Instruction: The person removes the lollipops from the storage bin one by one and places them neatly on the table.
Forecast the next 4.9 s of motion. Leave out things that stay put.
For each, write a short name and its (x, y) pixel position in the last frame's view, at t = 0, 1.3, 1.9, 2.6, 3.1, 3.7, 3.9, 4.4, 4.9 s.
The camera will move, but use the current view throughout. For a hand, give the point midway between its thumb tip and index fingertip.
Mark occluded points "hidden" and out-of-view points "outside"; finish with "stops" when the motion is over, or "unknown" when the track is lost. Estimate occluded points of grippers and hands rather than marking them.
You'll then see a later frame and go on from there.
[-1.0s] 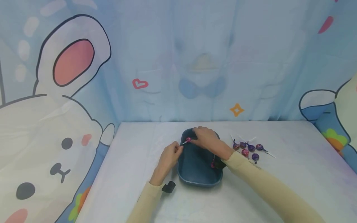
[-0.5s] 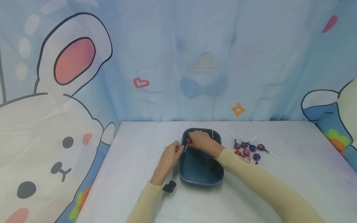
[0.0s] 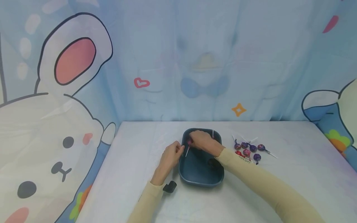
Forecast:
pink lollipop: (189, 143) (203, 137) (222, 134) (248, 136) (257, 141) stops
right hand: (201, 143) (213, 138) (232, 135) (256, 137) (265, 141) (264, 142) (264, 142) (261, 135) (246, 132)

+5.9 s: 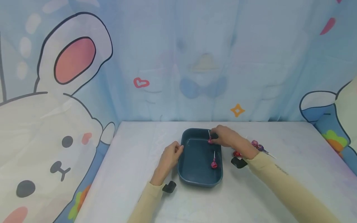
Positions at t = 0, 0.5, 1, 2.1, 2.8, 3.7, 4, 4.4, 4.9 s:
pink lollipop: (210, 141) (210, 141) (210, 142) (215, 132) (238, 130) (264, 140) stops
right hand: (219, 138) (219, 142) (220, 144) (224, 134) (245, 133) (272, 142) (271, 142) (261, 131) (234, 134)

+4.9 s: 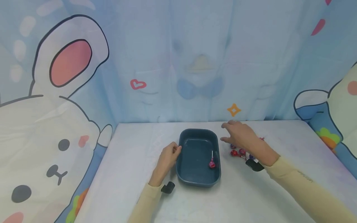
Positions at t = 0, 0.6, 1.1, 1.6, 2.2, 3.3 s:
pink lollipop: (212, 164) (212, 164) hidden hidden (205, 147) (245, 137)
right hand: (231, 133) (217, 154) (214, 158) (216, 159) (215, 147) (251, 140)

